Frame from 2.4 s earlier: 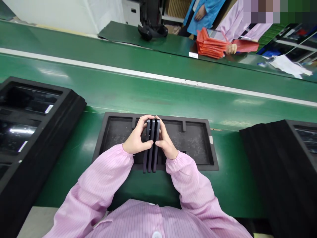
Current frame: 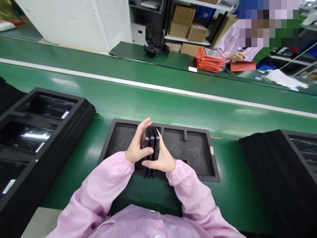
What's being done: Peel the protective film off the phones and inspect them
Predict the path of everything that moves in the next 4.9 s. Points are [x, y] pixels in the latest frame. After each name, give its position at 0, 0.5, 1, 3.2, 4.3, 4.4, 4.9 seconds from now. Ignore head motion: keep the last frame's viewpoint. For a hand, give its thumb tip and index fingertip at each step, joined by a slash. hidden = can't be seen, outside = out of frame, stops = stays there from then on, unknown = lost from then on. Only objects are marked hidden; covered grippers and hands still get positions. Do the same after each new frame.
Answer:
stack of three dark phones: [151, 151] [152, 159] [155, 161] [155, 167] [159, 152] [159, 150] [153, 149]
left hand: [152, 153]/[151, 122] [159, 194]/[156, 139] [164, 185]/[160, 142] [165, 191]/[162, 148] [164, 184]/[175, 197] [160, 186]/[172, 186] [154, 131]/[156, 121]
right hand: [141, 164]/[153, 126] [143, 175]/[157, 141] [145, 172]/[156, 143] [144, 176]/[157, 146] [154, 148]/[152, 129] [155, 144]/[153, 127] [147, 139]/[154, 123]

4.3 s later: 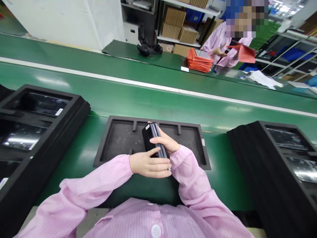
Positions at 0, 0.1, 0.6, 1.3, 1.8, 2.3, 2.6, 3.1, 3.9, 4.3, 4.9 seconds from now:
stack of three dark phones: [155, 144] [155, 142] [149, 142] [149, 142] [150, 143] [150, 142] [149, 142] [150, 142] [151, 159] [152, 160] [154, 153]
left hand: [161, 173]/[171, 182] [157, 175]/[168, 172] [150, 125]/[151, 117] [149, 126]/[151, 120] [148, 127]/[150, 120] [149, 127]/[151, 120] [150, 127]/[152, 120] [150, 126]/[152, 120] [155, 179]/[145, 142] [159, 180]/[147, 134] [161, 180]/[164, 184]
right hand: [150, 140]/[148, 124] [151, 136]/[149, 122] [144, 133]/[150, 119] [148, 132]/[151, 120] [150, 134]/[152, 121] [151, 133]/[151, 120] [152, 126]/[151, 120] [155, 125]/[151, 120] [142, 168]/[146, 138] [145, 170]/[147, 141] [154, 155]/[155, 157]

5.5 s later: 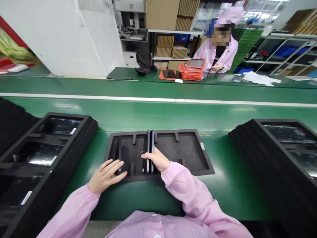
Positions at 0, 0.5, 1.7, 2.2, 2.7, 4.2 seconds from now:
stack of three dark phones: [150, 152] [144, 150] [167, 156] [199, 178] outside outside
black foam tray: [158, 153] [158, 153] [164, 150] [194, 175] outside outside
left hand: [118, 168]/[126, 173] [119, 174]/[125, 176] unknown
right hand: [141, 156]/[144, 150] [139, 153]/[140, 147] [206, 167]/[209, 165] outside/[256, 225] unknown

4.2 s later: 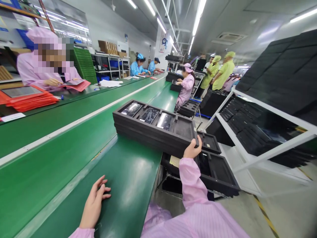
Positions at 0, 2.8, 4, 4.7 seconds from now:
black foam tray: [157, 120] [125, 110] hidden hidden
black foam tray with four phones: hidden outside [69, 216] [69, 216]
clear protective film: hidden outside [83, 186] [83, 186]
right hand: [195, 140]/[198, 136] [93, 154]/[87, 162] outside outside

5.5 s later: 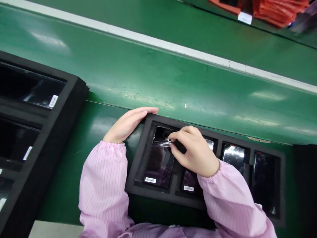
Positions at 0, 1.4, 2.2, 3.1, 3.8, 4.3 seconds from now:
clear protective film: [159, 161] [138, 169] [156, 157] [147, 158] [154, 154] [154, 154]
clear protective film: [193, 180] [193, 180] [193, 180] [193, 180] [193, 180] [194, 169]
left hand: [148, 112]/[157, 109] [146, 121]/[154, 113] [144, 122]/[154, 111] [143, 122]/[154, 110] [147, 121]/[154, 109] [146, 120]/[152, 108]
right hand: [174, 143]/[169, 141] [145, 184]/[139, 186] [171, 143]/[164, 134] [158, 147]/[152, 131] [203, 149]/[203, 143] [196, 145]/[197, 143]

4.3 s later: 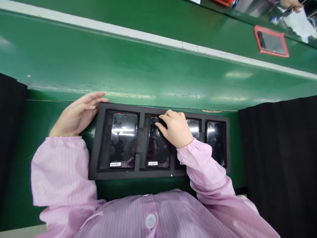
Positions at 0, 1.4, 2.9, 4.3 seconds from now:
black foam tray with four phones: [166, 143] [166, 143] [170, 151] [131, 143]
clear protective film: [192, 131] [192, 131] [192, 131] [153, 146]
right hand: [157, 123]/[159, 120] [175, 125]/[174, 127] [226, 125]/[234, 121] [161, 128]/[159, 130]

